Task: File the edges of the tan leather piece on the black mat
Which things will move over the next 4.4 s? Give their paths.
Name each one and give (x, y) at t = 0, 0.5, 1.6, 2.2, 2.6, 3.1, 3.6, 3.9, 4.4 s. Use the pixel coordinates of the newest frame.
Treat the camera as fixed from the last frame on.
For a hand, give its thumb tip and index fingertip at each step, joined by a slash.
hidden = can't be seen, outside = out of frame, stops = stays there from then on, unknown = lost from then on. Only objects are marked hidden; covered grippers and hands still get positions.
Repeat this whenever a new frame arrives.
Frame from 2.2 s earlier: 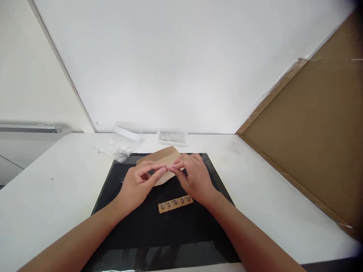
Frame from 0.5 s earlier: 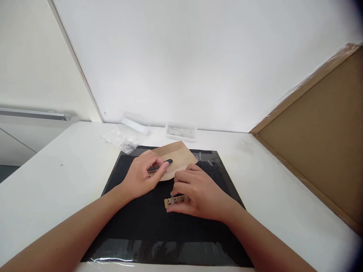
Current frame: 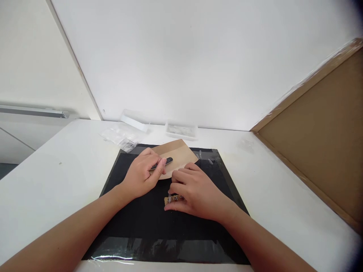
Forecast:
left hand: (165, 161)/(165, 172) (167, 163)/(165, 174) (145, 154)/(156, 142) (157, 160)/(157, 163) (161, 163)/(156, 167) (160, 160)/(157, 164) (158, 158)/(155, 166) (160, 154)/(160, 157) (178, 162)/(176, 159)
right hand: (166, 208)/(174, 194) (166, 206)/(176, 195) (198, 154)/(188, 149) (190, 158)/(184, 154) (190, 158)/(185, 154) (190, 159)/(185, 155) (190, 158)/(185, 155) (189, 159)/(185, 156) (175, 171)/(179, 161)

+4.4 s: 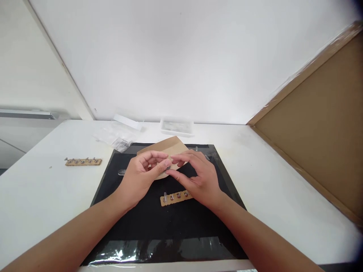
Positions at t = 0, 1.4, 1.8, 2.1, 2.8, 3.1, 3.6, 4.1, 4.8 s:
tan paper tray: (164, 153) (164, 153) (164, 153) (164, 153) (164, 153) (164, 153) (164, 153) (167, 158) (171, 162)
clear nail tip: (170, 159) (173, 198) stops
left hand: (171, 161)/(170, 157) (150, 157)/(148, 137) (152, 159)/(152, 143) (153, 159)/(153, 144) (153, 160)/(152, 144) (153, 160)/(154, 145) (158, 161)/(159, 162) (162, 168)/(157, 171) (159, 171)/(156, 172)
right hand: (169, 170)/(172, 160) (174, 205)/(173, 194) (173, 204)/(172, 193) (174, 203)/(173, 195) (173, 207)/(171, 192) (182, 189)/(183, 180) (207, 155)/(207, 153) (208, 157)/(208, 160) (207, 160)/(209, 162)

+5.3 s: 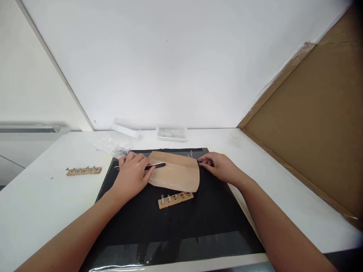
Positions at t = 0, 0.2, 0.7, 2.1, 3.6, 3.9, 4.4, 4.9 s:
black nail file: (143, 167) (142, 168) (143, 162) (150, 169) (163, 181) (165, 181) (166, 180) (164, 176)
clear nail tip: hidden hidden hidden (200, 154) (176, 167) (177, 167) (178, 167) (176, 164)
left hand: (152, 166)/(150, 166) (151, 164)/(148, 165) (149, 159)/(149, 157) (157, 166)/(157, 170) (170, 175)/(164, 194) (170, 177)/(163, 195) (170, 176)/(161, 194) (167, 178)/(169, 180)
right hand: (201, 163)/(198, 162) (201, 165)/(196, 162) (203, 165)/(201, 164) (201, 156)/(200, 154) (178, 167)/(182, 173) stops

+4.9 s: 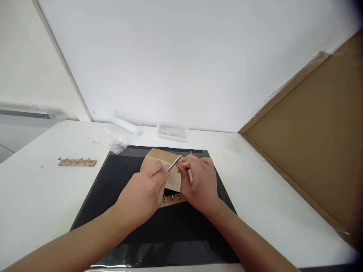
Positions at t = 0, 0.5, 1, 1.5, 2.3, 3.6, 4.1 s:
black nail file: (163, 175) (166, 177) (166, 178) (165, 178) (152, 168) (147, 169) (140, 166)
tan paper tray: (164, 168) (164, 168) (164, 168) (164, 168) (173, 172) (173, 172) (165, 160)
clear nail tip: (178, 165) (180, 167) (179, 169) (178, 170) (183, 166) (190, 163) (188, 168)
left hand: (166, 178)/(168, 180) (162, 181)/(171, 170) (164, 181)/(170, 175) (163, 179)/(171, 173) (158, 166)/(157, 165) (168, 189)/(168, 178) (162, 173)/(159, 174)
right hand: (181, 167)/(183, 174) (182, 169)/(184, 173) (184, 167)/(185, 173) (183, 168)/(185, 175) (185, 167)/(190, 171) (192, 165)/(194, 167) (189, 170)/(193, 172)

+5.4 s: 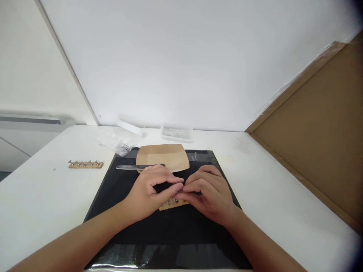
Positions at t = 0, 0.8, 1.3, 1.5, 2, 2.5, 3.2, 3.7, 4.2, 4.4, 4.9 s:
clear nail tip: (183, 186) (180, 183) (188, 196) (186, 197) stops
left hand: (182, 186)/(186, 183) (182, 187)/(173, 181) (177, 187)/(172, 189) (176, 186)/(171, 188) (176, 185)/(172, 186) (174, 183)/(171, 182) (173, 181)/(171, 181) (161, 168)/(168, 162) (154, 164)/(156, 161) (155, 166)/(155, 165) (157, 169)/(154, 167)
right hand: (180, 191)/(188, 192) (179, 192)/(179, 181) (188, 209)/(187, 194) (186, 209)/(185, 195) (185, 209)/(188, 196) (184, 209)/(189, 196) (187, 216)/(185, 193) (207, 155)/(204, 159) (195, 158)/(195, 154) (196, 158)/(195, 156) (205, 157)/(204, 155)

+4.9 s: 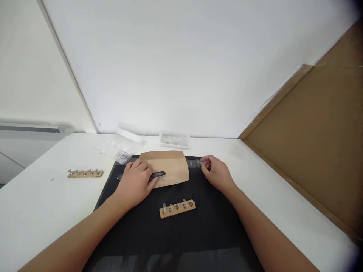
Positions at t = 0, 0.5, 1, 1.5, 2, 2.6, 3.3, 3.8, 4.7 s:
black nail file: (142, 176) (143, 170) (153, 169) (155, 170) (162, 175) (163, 177) (161, 176) (162, 175) (166, 173)
clear nail tip: (200, 162) (201, 162) (197, 162) (180, 168) (174, 165) (177, 163) (171, 170) (171, 168) (175, 162)
left hand: (157, 177)/(154, 174) (154, 171)/(153, 168) (161, 171)/(161, 162) (160, 165)/(160, 180) (166, 173)/(168, 186) (166, 175)/(163, 191) (165, 174)/(162, 189) (165, 175)/(166, 186) (162, 181)/(171, 171)
right hand: (202, 164)/(201, 162) (203, 162)/(200, 162) (199, 166)/(197, 167) (183, 168)/(182, 173) (176, 165)/(177, 169) (176, 165)/(178, 171) (172, 168)/(174, 173) (172, 167)/(174, 173) (175, 166)/(178, 173)

